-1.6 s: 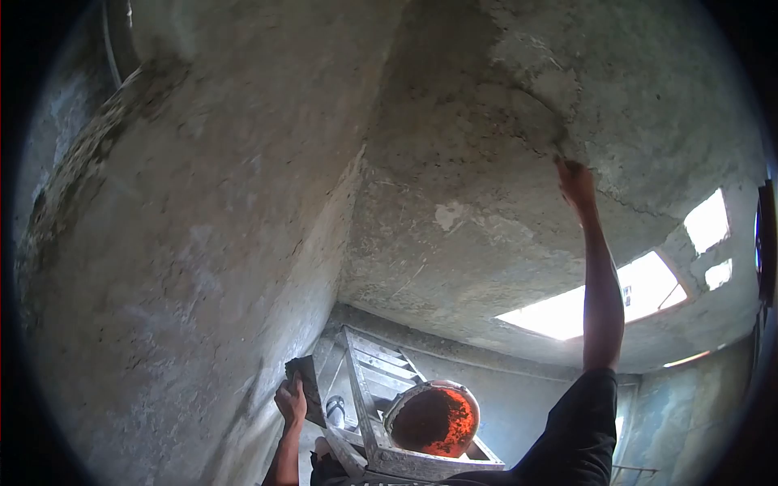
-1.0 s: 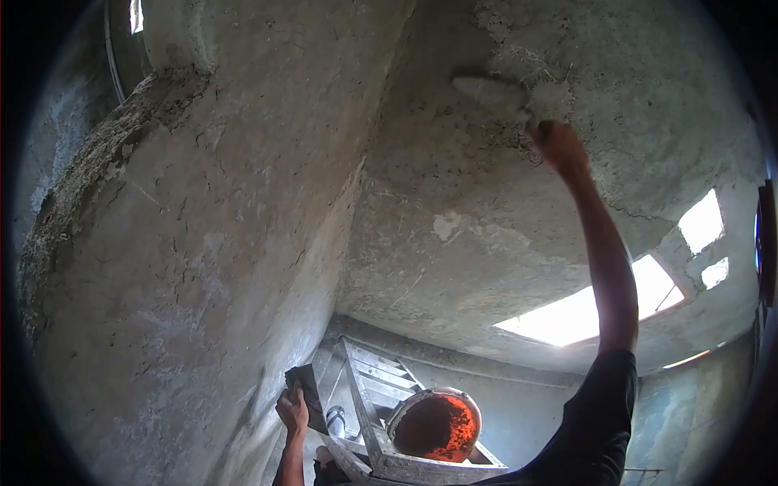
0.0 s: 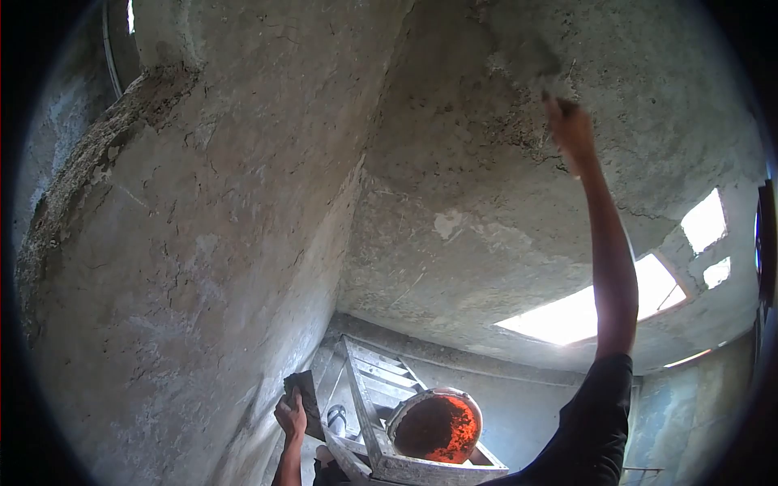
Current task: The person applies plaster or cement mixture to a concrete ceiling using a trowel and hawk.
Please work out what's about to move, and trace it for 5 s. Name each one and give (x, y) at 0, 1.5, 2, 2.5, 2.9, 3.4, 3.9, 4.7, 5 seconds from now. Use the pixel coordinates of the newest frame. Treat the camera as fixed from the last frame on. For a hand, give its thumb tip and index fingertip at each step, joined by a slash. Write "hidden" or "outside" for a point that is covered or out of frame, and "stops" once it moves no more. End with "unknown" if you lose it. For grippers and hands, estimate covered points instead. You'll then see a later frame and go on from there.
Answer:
pointed masonry trowel: (535, 70) (498, 86) (573, 181) (489, 111) (617, 79) (470, 401) (480, 416) (467, 402) (461, 402)
rectangular plastering float: (304, 403) (306, 400) (304, 404) (311, 400) (307, 402) (355, 397) (386, 413) stops
left hand: (297, 391)/(292, 401) (300, 387)/(296, 397) (299, 390)/(295, 398) (306, 388)/(300, 397) (300, 388)/(295, 395) (364, 406)/(352, 405) (392, 426)/(380, 419) (398, 420)/(383, 414) (393, 419)/(377, 414)
right hand: (543, 97)/(546, 116) (516, 120)/(525, 142) (577, 211)/(577, 231) (514, 141)/(530, 145) (611, 130)/(606, 142) (482, 436)/(487, 429) (496, 430)/(504, 422) (475, 435)/(475, 430) (471, 436)/(468, 431)

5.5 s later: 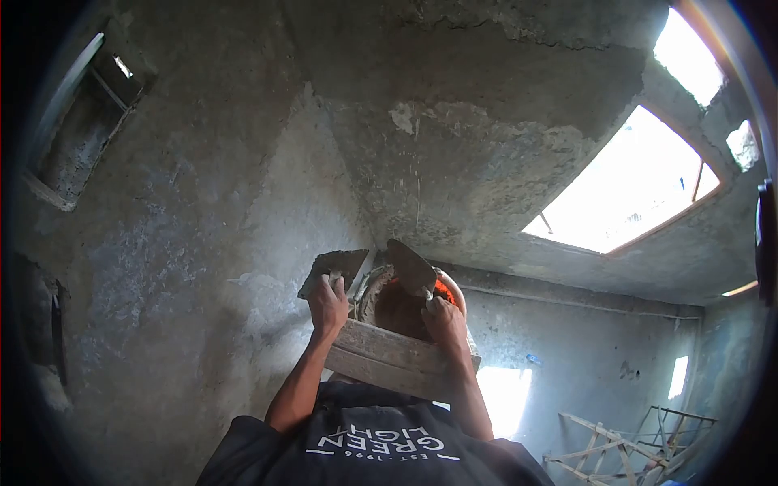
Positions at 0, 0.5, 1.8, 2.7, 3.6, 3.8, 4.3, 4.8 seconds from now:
pointed masonry trowel: (414, 271) (413, 273) (427, 261) (422, 264) (422, 267) (416, 268) (411, 270) (408, 278)

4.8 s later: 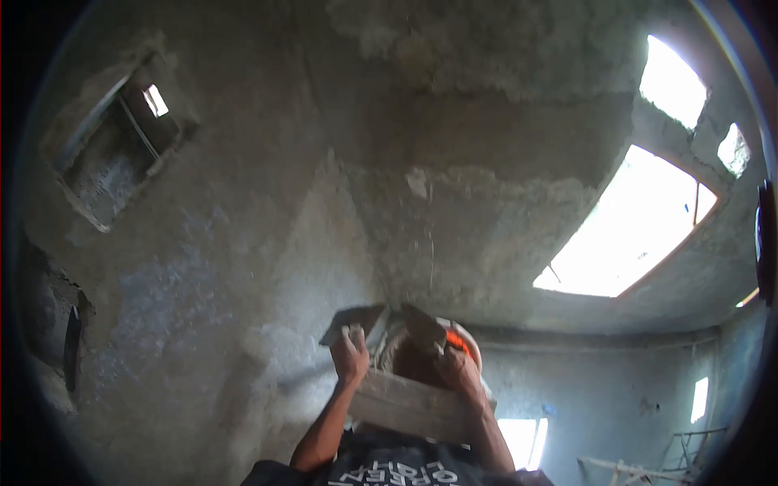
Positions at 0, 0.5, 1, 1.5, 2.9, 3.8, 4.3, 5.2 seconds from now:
pointed masonry trowel: (427, 332) (427, 331) (429, 333) (429, 335) (429, 336) (429, 335) (431, 326) (441, 358)
left hand: (361, 332)/(349, 330) (364, 333)/(350, 331) (366, 334)/(353, 333) (364, 335)/(352, 334) (365, 334)/(353, 333) (365, 334)/(353, 333) (363, 334)/(352, 333) (356, 311)/(349, 315)
right hand: (438, 358)/(445, 356) (442, 363)/(443, 356) (444, 363)/(444, 352) (441, 363)/(446, 359) (440, 364)/(446, 360) (440, 362)/(447, 360) (440, 357)/(443, 353) (464, 370)/(469, 376)

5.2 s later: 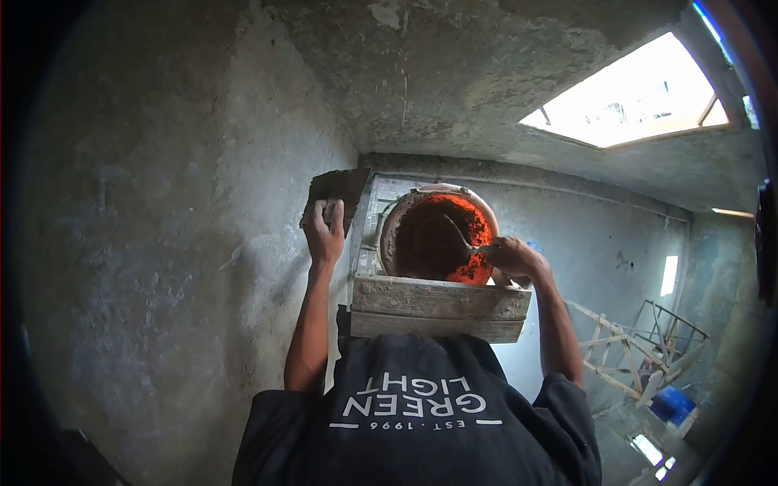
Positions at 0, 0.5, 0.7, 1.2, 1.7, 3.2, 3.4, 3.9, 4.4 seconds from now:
pointed masonry trowel: (459, 239) (409, 221) (402, 226) (407, 251) (399, 232) (442, 246) (448, 235) (456, 251) (437, 259)
rectangular plastering float: (336, 199) (350, 192) (355, 197) (361, 199) (360, 198) (356, 195) stops
left hand: (341, 202)/(331, 207) (357, 195)/(349, 198) (364, 201)/(355, 204) (373, 202)/(363, 203) (370, 202)/(360, 203) (366, 198)/(355, 203) stops
right hand: (491, 255)/(494, 259) (424, 222)/(441, 230) (421, 237)/(426, 238) (427, 253)/(427, 250) (419, 243)/(423, 242) (472, 263)/(475, 241) (483, 247)/(486, 241) (480, 261)/(482, 254) (467, 261)/(469, 257)

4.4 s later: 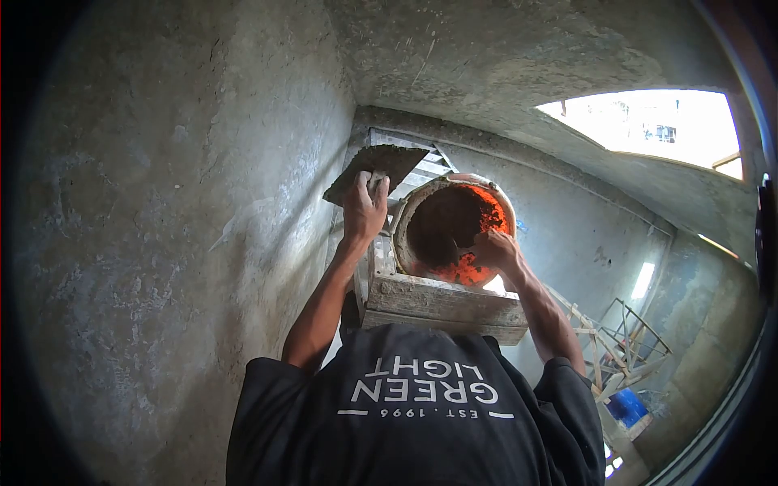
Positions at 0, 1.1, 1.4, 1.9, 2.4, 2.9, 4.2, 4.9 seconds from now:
pointed masonry trowel: (450, 249) (441, 244) (448, 233) (518, 226) (511, 201) (508, 236) (538, 229) (562, 236)
rectangular plastering float: (374, 175) (371, 170) (354, 161) (351, 148) (421, 143) (398, 117) (390, 121) (420, 156)
left hand: (387, 179)/(374, 182) (382, 176)/(369, 176) (365, 170)/(349, 168) (314, 130)/(336, 148) (377, 119)/(418, 103) (349, 93)/(390, 70) (350, 90)/(400, 68) (398, 142)/(422, 114)
right hand: (481, 257)/(483, 253) (470, 257)/(474, 251) (480, 258)/(478, 243) (544, 286)/(548, 260) (526, 282)/(554, 259) (536, 307)/(552, 287) (539, 299)/(559, 277) (536, 316)/(548, 292)

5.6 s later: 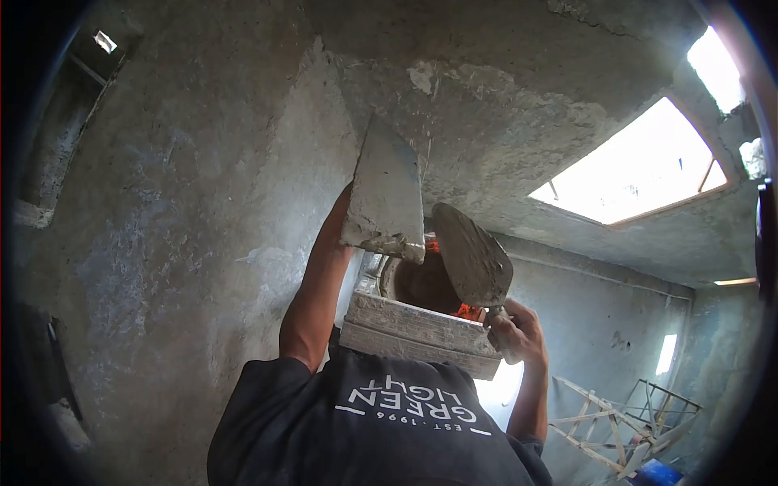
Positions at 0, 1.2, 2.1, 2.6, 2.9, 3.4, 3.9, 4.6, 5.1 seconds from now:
pointed masonry trowel: (475, 261) (451, 276) (474, 266) (488, 250) (479, 239) (474, 244) (473, 240) (472, 235) (470, 233)
rectangular plastering float: (387, 194) (389, 193) (361, 216) (372, 230) (372, 234) (371, 236) (369, 238) (368, 234) (366, 224)
left hand: (362, 179)/(378, 172) (370, 173)/(392, 177) (342, 204)/(349, 221) (382, 240)/(369, 245) (385, 244)/(372, 241) (388, 246)/(373, 240) (384, 245)/(367, 235) (383, 243)/(371, 238) (378, 243)/(364, 229)
right hand: (498, 319)/(489, 310) (482, 325)/(464, 326) (481, 330)/(479, 316) (480, 313)/(478, 304) (473, 301)/(470, 284) (478, 307)/(486, 270) (471, 301)/(465, 283) stops

